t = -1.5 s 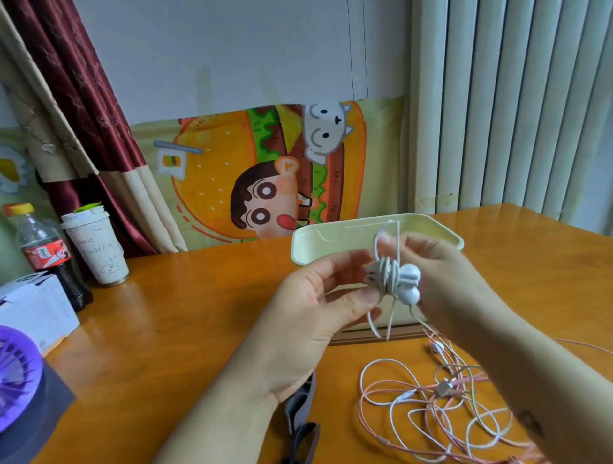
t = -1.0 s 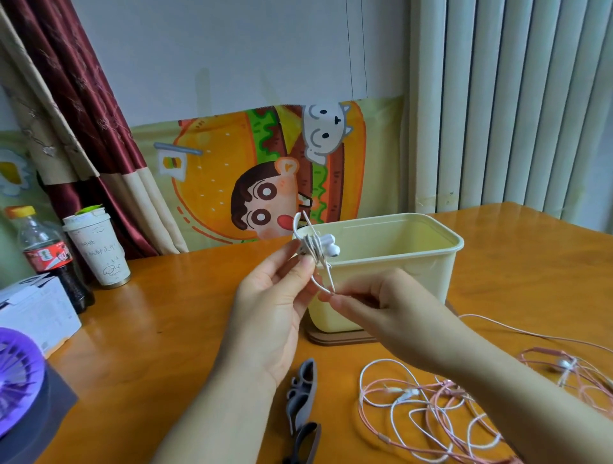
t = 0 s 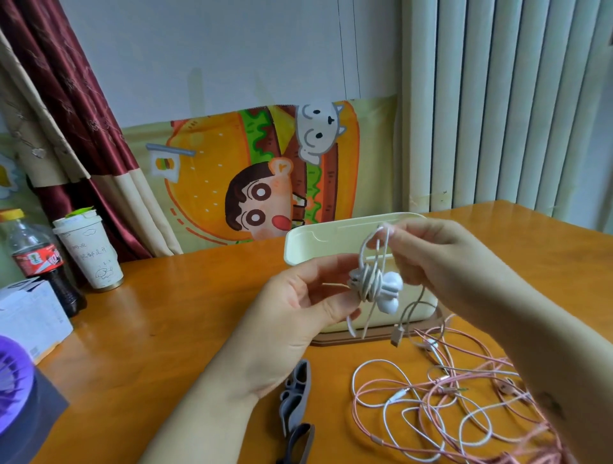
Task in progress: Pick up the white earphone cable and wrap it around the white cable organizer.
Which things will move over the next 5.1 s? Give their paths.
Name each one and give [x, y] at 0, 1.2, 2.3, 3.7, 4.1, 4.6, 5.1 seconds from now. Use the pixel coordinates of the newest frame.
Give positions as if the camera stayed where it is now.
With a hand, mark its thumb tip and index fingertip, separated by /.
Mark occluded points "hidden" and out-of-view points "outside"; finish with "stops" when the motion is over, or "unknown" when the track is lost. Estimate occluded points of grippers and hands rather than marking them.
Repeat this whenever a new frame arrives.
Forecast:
white earphones: [379, 286] [379, 299] [308, 247] [378, 303] [361, 278] [317, 252] [308, 263]
white cable organizer: [365, 284] [365, 299] [298, 245] [367, 293] [353, 272] [306, 251] [300, 260]
left hand: [365, 297]/[375, 261] [364, 310]/[373, 274] [308, 261]/[311, 236] [358, 310]/[374, 275] [343, 283]/[351, 261] [305, 245]/[337, 243] [304, 248]/[325, 244]
right hand: [373, 223]/[368, 255] [378, 222]/[387, 246] [320, 290]/[324, 311] [358, 247]/[359, 279] [369, 226]/[361, 250] [322, 270]/[319, 268] [337, 272]/[339, 271]

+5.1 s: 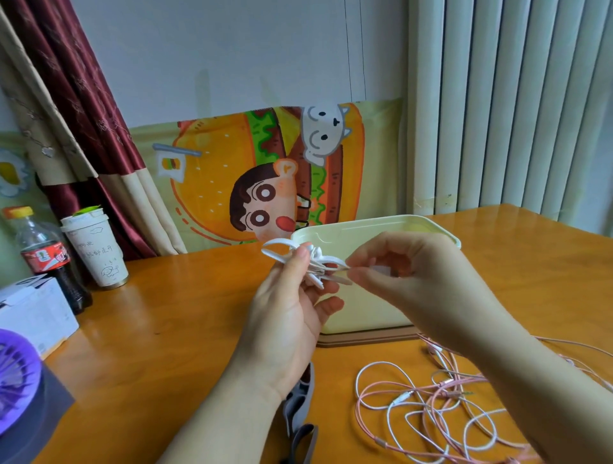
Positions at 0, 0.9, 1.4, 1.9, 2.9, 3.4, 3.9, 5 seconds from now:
white earphones: [315, 264] [323, 259] [350, 288] [330, 286] [319, 266] [317, 264] [324, 279] [347, 282]
white cable organizer: [306, 261] [317, 252] [352, 288] [343, 296] [331, 270] [327, 264] [332, 281] [368, 264]
left hand: [311, 249]/[331, 245] [316, 251]/[338, 241] [349, 263]/[370, 247] [330, 249]/[372, 263] [364, 255]/[380, 218] [352, 261]/[375, 218] [336, 260]/[378, 235] [347, 257]/[349, 265]
right hand: [343, 274]/[346, 272] [369, 272]/[370, 259] [362, 269]/[355, 255] [347, 274]/[322, 266] [350, 276]/[342, 280] [351, 276]/[351, 276] [341, 268]/[335, 265] [354, 280]/[340, 264]

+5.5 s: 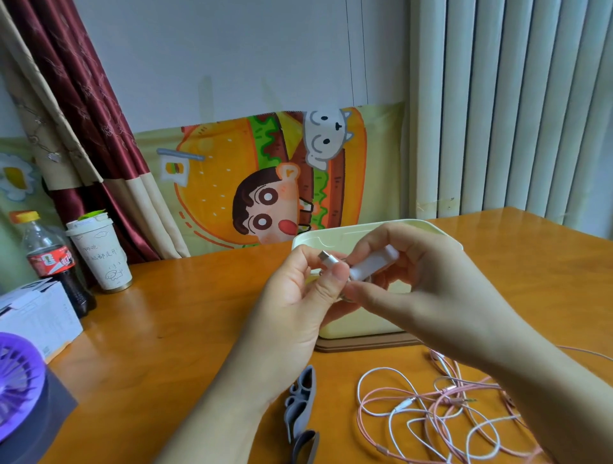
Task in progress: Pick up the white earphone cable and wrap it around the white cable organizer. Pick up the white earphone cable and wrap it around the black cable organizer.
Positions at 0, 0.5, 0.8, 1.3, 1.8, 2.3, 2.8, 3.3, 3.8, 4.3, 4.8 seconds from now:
white earphones: [337, 273] [328, 264] [325, 267] [331, 286] [335, 281] [346, 283] [367, 256] hidden hidden hidden hidden
white cable organizer: [369, 265] [361, 265] [353, 267] [353, 271] [354, 276] [334, 287] hidden hidden hidden hidden hidden
white earphones with inline remote: [414, 409] [414, 409] [414, 409] [414, 409] [414, 409] [414, 409] [414, 409] [425, 447] [412, 415] [500, 308] [517, 236]
tangled pink earphones: [450, 409] [450, 409] [450, 409] [450, 409] [450, 409] [450, 409] [450, 409] [450, 409] outside [600, 368] [609, 423]
left hand: [344, 268]/[348, 267] [341, 265]/[339, 254] [335, 266]/[327, 244] [335, 269]/[332, 246] [338, 272]/[335, 250] [324, 270]/[332, 239] [326, 287]/[322, 247] outside/[422, 449] [339, 338]/[347, 340] [342, 337]/[350, 337] [418, 205]/[444, 219]
right hand: [332, 289]/[347, 270] [331, 282]/[341, 262] [333, 289]/[331, 262] [334, 292]/[333, 268] [335, 294]/[341, 275] [348, 273]/[342, 274] [394, 234]/[386, 223] outside [563, 345]/[532, 337] [561, 92]/[556, 136] [543, 125]/[500, 121]

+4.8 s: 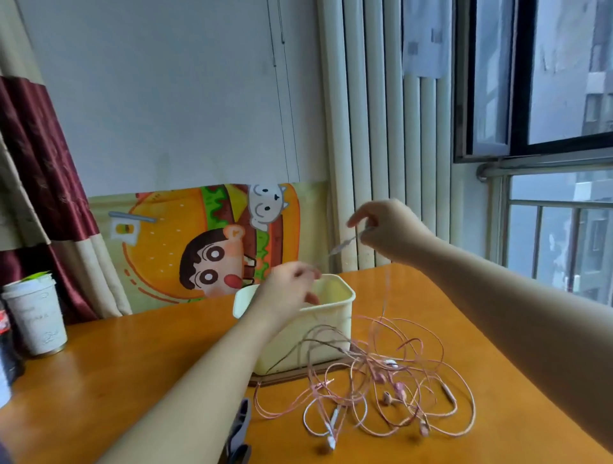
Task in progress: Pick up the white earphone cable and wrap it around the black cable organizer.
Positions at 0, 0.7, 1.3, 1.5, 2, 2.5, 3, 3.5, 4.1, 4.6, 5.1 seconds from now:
white earphones with inline remote: [335, 287] [268, 280] [294, 300] [299, 300] [278, 316] [303, 266] [282, 305] [231, 346] [283, 359] [286, 359] [260, 348]
black cable organizer: [239, 455] [239, 455] [239, 455] [239, 455] [239, 455] [239, 455] [239, 455] [239, 455] outside [225, 391] [246, 312]
tangled pink earphones: [383, 375] [363, 358] [352, 398] [345, 399] [361, 392] [369, 397] [362, 393] stops
left hand: [309, 268]/[322, 276] [198, 290]/[225, 312] [259, 226]/[285, 237] [269, 206]/[295, 222] [270, 246]/[282, 282] [243, 190]/[269, 190] [286, 263]/[288, 291] [257, 309]/[265, 324] outside/[243, 456] [229, 393]/[233, 388] [229, 309]/[241, 301]
right hand: [365, 227]/[348, 223] [438, 229]/[417, 240] [309, 322]/[309, 323] [303, 333]/[308, 339] [337, 315]/[339, 322] [389, 347]/[400, 351] [372, 345]/[359, 292] [272, 325]/[276, 331] [291, 272]/[291, 288] [285, 260]/[295, 277] [266, 260]/[272, 265]

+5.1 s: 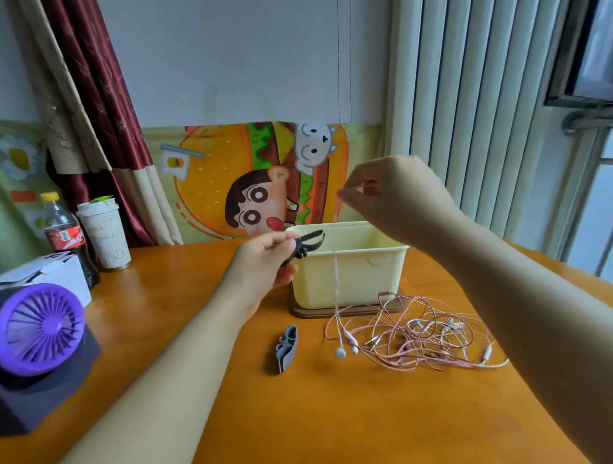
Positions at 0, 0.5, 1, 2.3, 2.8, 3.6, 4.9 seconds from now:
white earphones with inline remote: [336, 273] [336, 261] [310, 281] [347, 295] [317, 274] [301, 253] [315, 253]
black cable organizer: [302, 247] [318, 254] [317, 254] [342, 306] [309, 254] [297, 246] [302, 249]
left hand: [290, 240]/[301, 234] [309, 253]/[325, 243] [305, 259]/[317, 239] [354, 311]/[349, 300] [307, 254]/[304, 250] [293, 237]/[302, 239] [297, 245]/[321, 241]
right hand: [336, 189]/[340, 197] [336, 181]/[335, 187] [319, 196]/[323, 211] [395, 199]/[388, 206] [350, 216]/[351, 218] [298, 248]/[302, 254] [302, 253]/[308, 246]

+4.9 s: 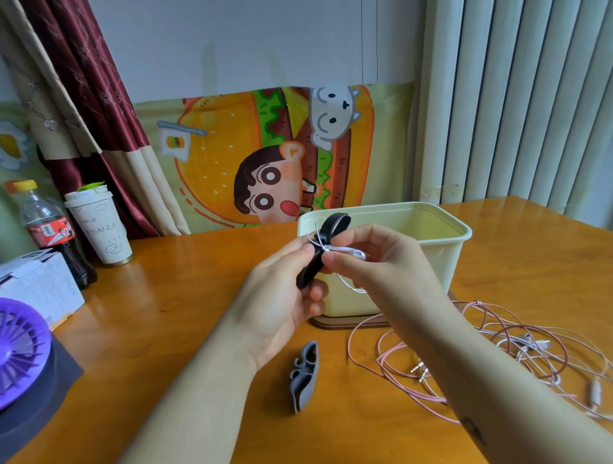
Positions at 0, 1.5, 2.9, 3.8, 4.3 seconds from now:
white earphones with inline remote: [340, 255] [332, 251] [331, 258] [332, 259] [326, 254]
black cable organizer: [321, 249] [313, 254] [311, 263] [319, 244] [315, 237]
left hand: [314, 242]/[348, 236] [302, 237]/[330, 239] [318, 258]/[330, 255] [316, 240]/[320, 229] [312, 233]/[314, 221]
right hand: [320, 255]/[330, 244] [317, 255]/[314, 244] [322, 266]/[326, 261] [335, 252]/[331, 250] [336, 246]/[331, 230]

